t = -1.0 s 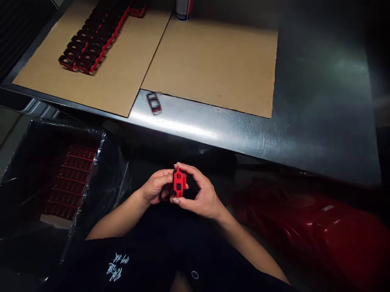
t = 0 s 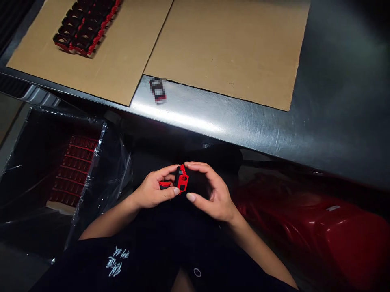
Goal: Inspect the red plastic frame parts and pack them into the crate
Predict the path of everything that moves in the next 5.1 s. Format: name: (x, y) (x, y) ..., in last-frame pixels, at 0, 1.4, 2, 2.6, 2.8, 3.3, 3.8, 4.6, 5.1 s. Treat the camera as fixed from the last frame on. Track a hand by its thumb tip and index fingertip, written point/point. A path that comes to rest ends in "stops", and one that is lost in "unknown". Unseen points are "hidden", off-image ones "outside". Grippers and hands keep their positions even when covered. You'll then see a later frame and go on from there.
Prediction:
red and black plastic frame: (182, 179) (175, 178) (180, 185) (183, 188) (185, 192) (182, 189) (181, 187) (172, 184) (174, 182)
red and black plastic frame: (166, 184) (163, 185) (167, 189) (167, 192) (166, 193) (168, 192) (169, 188) (159, 188) (162, 188)
left hand: (180, 190)/(183, 166) (183, 197)/(175, 156) (182, 196)/(179, 165) (182, 196)/(171, 171) (186, 203)/(171, 170) (186, 204)/(176, 159) (182, 199)/(183, 163) (178, 208)/(173, 166) (178, 201)/(173, 163)
right hand: (186, 192)/(188, 169) (180, 190)/(177, 190) (186, 188)/(183, 178) (187, 197)/(185, 191) (193, 194)/(187, 192) (190, 187)/(180, 183) (181, 183)/(180, 183) (179, 188)/(174, 185) (179, 194)/(178, 181)

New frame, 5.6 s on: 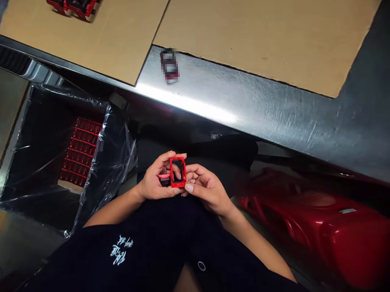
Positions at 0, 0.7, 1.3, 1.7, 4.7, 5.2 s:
left hand: (182, 192)/(177, 154) (186, 195)/(183, 155) (186, 192)/(181, 154) (176, 181)/(174, 169) unknown

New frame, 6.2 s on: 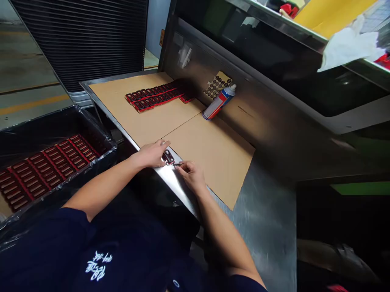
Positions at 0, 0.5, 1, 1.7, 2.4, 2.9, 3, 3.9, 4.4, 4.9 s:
red and black plastic frame: hidden (171, 166) (162, 175) (144, 191) (141, 207) (144, 206) (144, 206) (144, 206) (141, 202) (138, 199)
red and black plastic frame: (168, 157) (168, 157) (171, 162) (157, 186) (152, 204) (155, 203) (155, 203) (156, 204) (153, 197) (151, 195)
small metal nippers: (178, 165) (181, 168) (186, 164) (170, 199) (162, 215) (164, 216) (165, 216) (163, 213) (164, 207) (165, 206)
left hand: (165, 162)/(170, 145) (179, 169)/(181, 167) (175, 172)/(170, 151) (159, 205)/(159, 174) (153, 221)/(162, 188) (155, 220)/(164, 188) (155, 220)/(164, 188) (155, 225)/(164, 189) (153, 219)/(159, 185) (149, 215)/(153, 183)
right hand: (177, 166)/(182, 170) (179, 170)/(180, 174) (186, 166)/(186, 167) (172, 209)/(169, 206) (161, 226)/(158, 221) (162, 227)/(160, 222) (162, 226)/(160, 222) (161, 224)/(158, 218) (167, 221)/(162, 215) (166, 217)/(163, 214)

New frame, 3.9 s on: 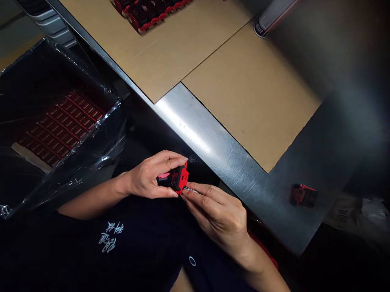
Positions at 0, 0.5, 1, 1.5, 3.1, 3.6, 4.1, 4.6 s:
red and black plastic frame: (163, 178) (159, 174) (155, 171) (162, 174) (172, 116) (204, 175) (198, 176) (198, 179)
red and black plastic frame: (180, 178) (175, 170) (172, 167) (179, 172) (191, 114) stops
left hand: (179, 196)/(190, 159) (177, 191)/(182, 153) (172, 188)/(173, 151) (176, 191)/(184, 152) (189, 124)/(185, 116) (217, 163)/(215, 155) (210, 159)/(209, 162) (199, 177)/(207, 165)
right hand: (187, 197)/(183, 193) (195, 195)/(190, 192) (194, 192)/(192, 192) (192, 195)/(188, 194) unknown

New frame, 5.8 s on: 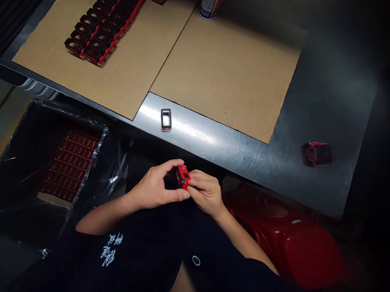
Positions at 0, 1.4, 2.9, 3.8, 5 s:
red and black plastic frame: (183, 177) (181, 182) (158, 124) (156, 122) (131, 165)
red and black plastic frame: (166, 119) (166, 119) (165, 122) (162, 120) (137, 179)
left hand: (186, 194)/(185, 162) (177, 186)/(183, 171) (161, 132)/(164, 104) (165, 134)/(171, 115) (118, 180)/(139, 154)
right hand: (181, 183)/(176, 186) (175, 191)/(177, 181) (199, 142)/(200, 138) (200, 144)/(200, 141) (145, 189)/(150, 189)

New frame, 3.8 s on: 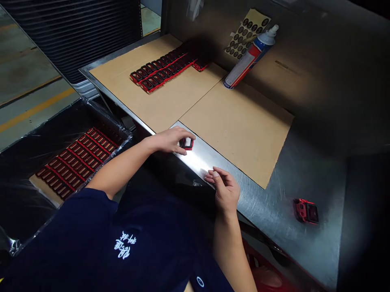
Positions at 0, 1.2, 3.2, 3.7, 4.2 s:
red and black plastic frame: (182, 143) (159, 170) hidden (61, 210) hidden
red and black plastic frame: (188, 143) (165, 181) hidden (156, 181) (157, 181)
left hand: (186, 154)/(195, 141) (152, 177)/(164, 163) unknown
right hand: (214, 171)/(213, 169) (168, 192)/(168, 195) unknown

